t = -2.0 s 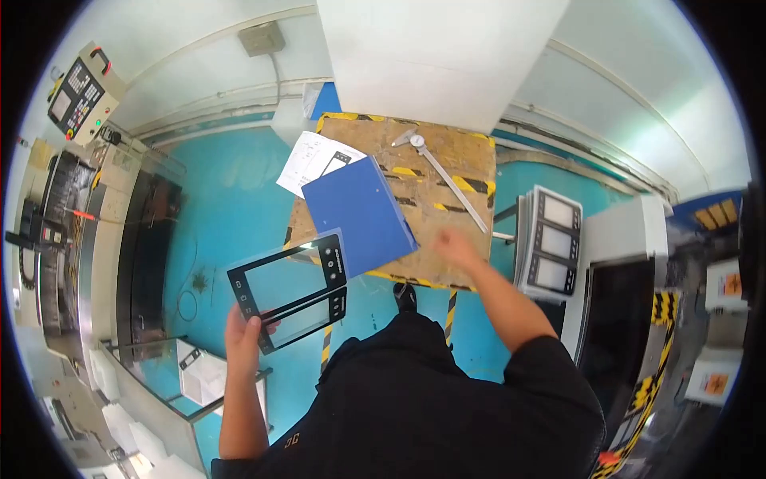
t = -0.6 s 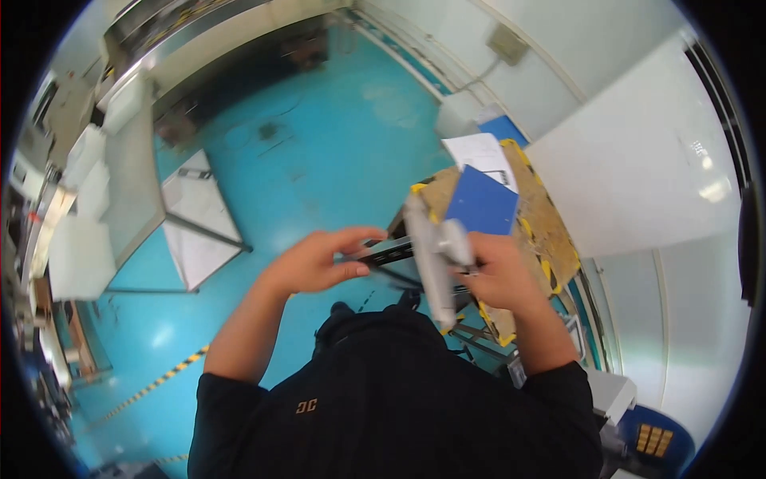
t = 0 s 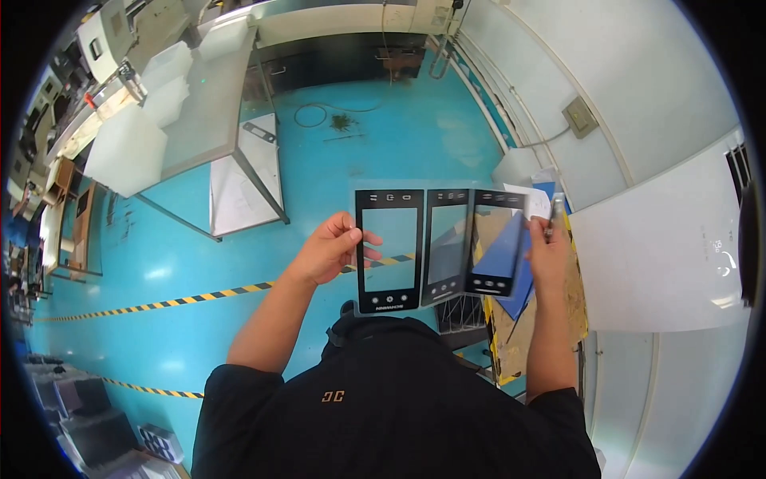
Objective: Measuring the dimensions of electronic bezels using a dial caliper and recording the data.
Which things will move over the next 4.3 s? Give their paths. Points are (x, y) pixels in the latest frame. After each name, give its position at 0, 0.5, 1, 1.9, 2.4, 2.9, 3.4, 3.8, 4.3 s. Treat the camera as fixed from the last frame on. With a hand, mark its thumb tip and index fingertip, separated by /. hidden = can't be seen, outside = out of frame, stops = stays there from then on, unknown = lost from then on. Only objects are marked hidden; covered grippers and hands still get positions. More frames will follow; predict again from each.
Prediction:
steel dial caliper: (557, 213) (444, 284) (467, 300) (337, 354) (318, 393) (327, 408) (347, 422) (335, 432) (337, 427)
bunch of black-framed clear bezels: (440, 245) (415, 304) (436, 355) (299, 407) (271, 433) (256, 442) (241, 442) (249, 445) (251, 438)
left hand: (357, 229)/(353, 234) (435, 294)/(436, 300) (444, 327)/(434, 333) (298, 399)/(283, 378) (245, 404)/(231, 394) (224, 412)/(209, 401) (222, 415)/(206, 403) (233, 418)/(216, 406) (236, 411)/(222, 398)
right hand: (530, 224)/(528, 225) (440, 316)/(435, 307) (459, 343)/(441, 326) (319, 394)/(309, 375) (298, 430)/(283, 416) (312, 446)/(320, 425) (355, 442)/(338, 421) (351, 443)/(327, 429) (354, 438)/(332, 424)

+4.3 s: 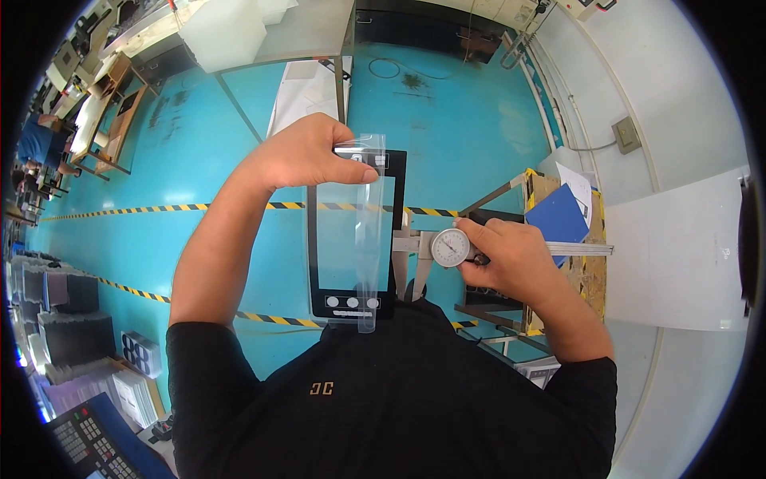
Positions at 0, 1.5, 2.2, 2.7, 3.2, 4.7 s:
left hand: (370, 179)/(343, 176) (377, 179)/(352, 174) (381, 178)/(355, 175) stops

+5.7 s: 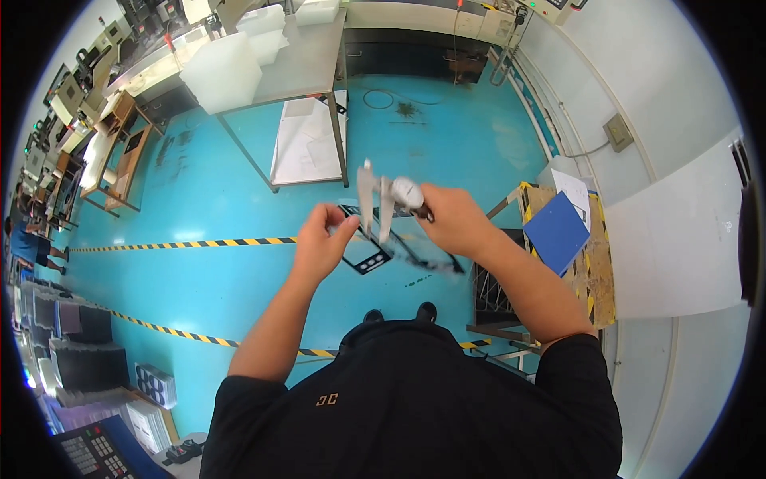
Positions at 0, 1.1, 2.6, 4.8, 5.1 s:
steel dial caliper: (406, 195) (447, 188) (464, 244) (401, 212) (428, 197)
bunch of black-framed clear bezels: (377, 245) (381, 187) (353, 214) (371, 266) (394, 260)
left hand: (362, 226)/(355, 221) (386, 241)/(385, 220) (304, 253)/(301, 213) (364, 250)/(355, 252) (376, 275)/(370, 267)
right hand: (414, 216)/(422, 209) (418, 215)/(421, 210) (475, 262)/(472, 219) (397, 248)/(411, 220) (414, 233)/(411, 194)

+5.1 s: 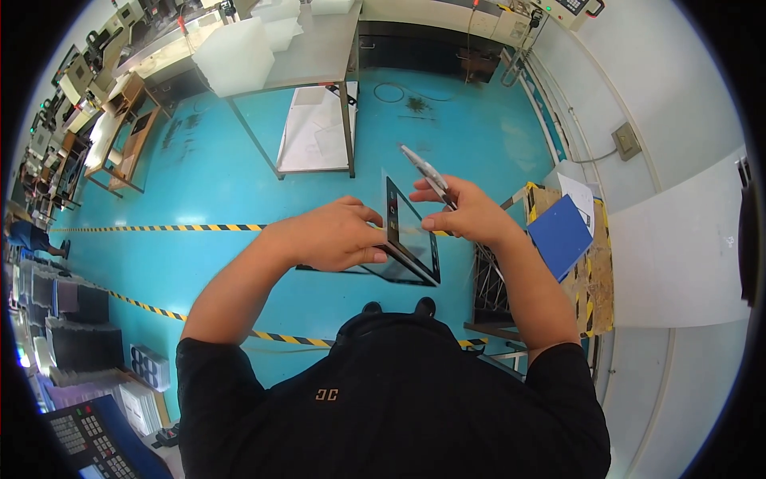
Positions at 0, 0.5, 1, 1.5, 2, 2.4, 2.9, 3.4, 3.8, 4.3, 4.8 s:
steel dial caliper: (438, 186) (469, 169) (412, 214) (426, 210) (448, 193) (465, 224) (447, 248) (447, 248) (448, 250) (450, 254) (451, 256)
bunch of black-framed clear bezels: (401, 245) (399, 243) (376, 262) (371, 261) (372, 256) (336, 244) (340, 252) (341, 251) (342, 251) (345, 255) (347, 255)
left hand: (383, 260)/(376, 252) (374, 243)/(394, 221) (367, 224)/(377, 225) (373, 220)/(387, 220) (362, 193)/(359, 192) (328, 179)/(323, 176) (333, 186)/(334, 183) unknown
right hand: (423, 220)/(421, 182) (455, 199)/(465, 186) (404, 237)/(410, 219) (410, 231)/(407, 220) (424, 226)/(419, 208) (464, 259)/(466, 214) (466, 260)/(456, 226) (463, 261)/(455, 227) (462, 262)/(456, 229) (464, 265)/(459, 235) (466, 267)/(461, 236)

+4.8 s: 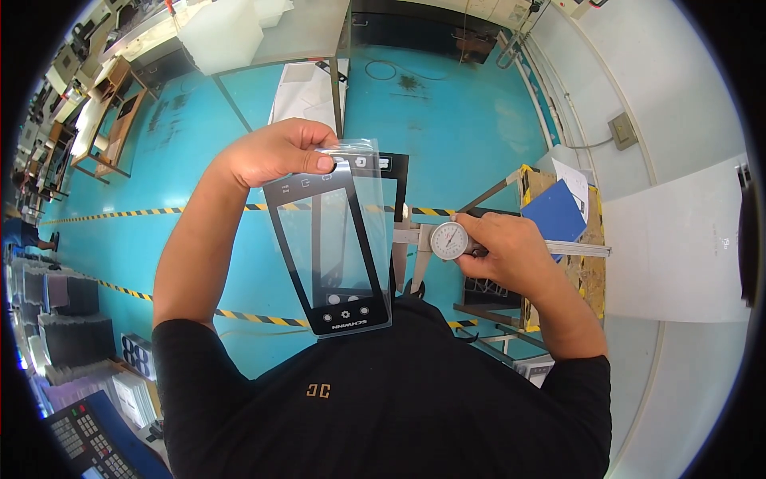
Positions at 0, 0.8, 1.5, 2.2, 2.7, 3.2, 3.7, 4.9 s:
steel dial caliper: (450, 241) (443, 238) (469, 162) (509, 152) (425, 189) (500, 174) (545, 148) (507, 131)
bunch of black-framed clear bezels: (337, 239) (335, 236) (393, 192) (398, 158) (374, 202) (465, 179) (516, 138) (416, 101)
left hand: (334, 165)/(332, 166) (330, 164)/(330, 161) (380, 244)/(377, 229) (256, 185)/(316, 156) (353, 217)/(383, 198) (438, 190)/(468, 175) (498, 137)/(494, 145) (392, 95)/(390, 95)
right hand: (465, 253)/(461, 220) (462, 252)/(457, 216) (448, 179)/(446, 175) (475, 170)/(472, 139) (414, 215)/(419, 199) (486, 183)/(478, 174) (542, 152)/(534, 147) (514, 145)/(510, 119)

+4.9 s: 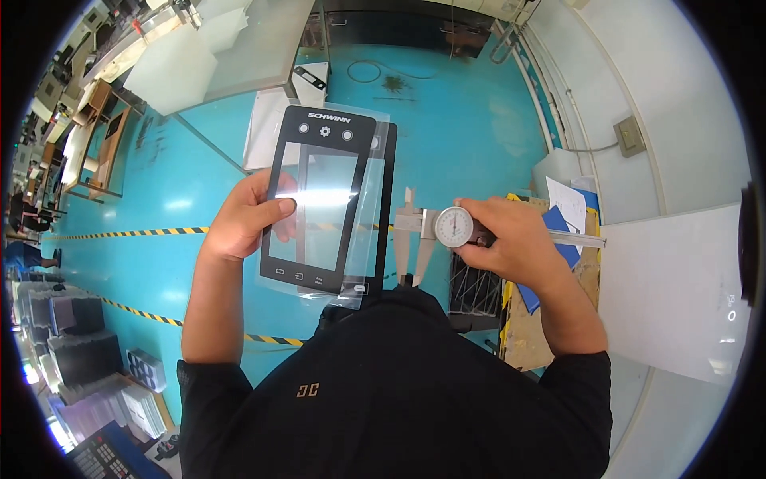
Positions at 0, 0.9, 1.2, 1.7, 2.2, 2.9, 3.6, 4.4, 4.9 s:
steel dial caliper: (455, 226) (395, 228) (399, 229) (406, 236) (424, 204) (409, 191) (420, 181) (403, 148) (407, 157)
bunch of black-framed clear bezels: (327, 201) (288, 209) (290, 209) (297, 212) (309, 199) (324, 213) (336, 228) (335, 151) (310, 148)
left hand: (290, 205)/(293, 198) (257, 213)/(258, 212) (259, 211)/(259, 210) (265, 214)/(265, 213) (288, 217)/(287, 211) (312, 256)/(310, 205) (269, 225)/(324, 226) (327, 199)/(349, 171) (288, 198)/(290, 170)
right hand: (463, 246)/(462, 208) (411, 243)/(405, 210) (415, 245)/(409, 212) (421, 251)/(416, 217) (421, 230)/(428, 207) (402, 199)/(404, 203) (403, 207)/(410, 190) (378, 165)/(382, 170) (377, 169)/(381, 171)

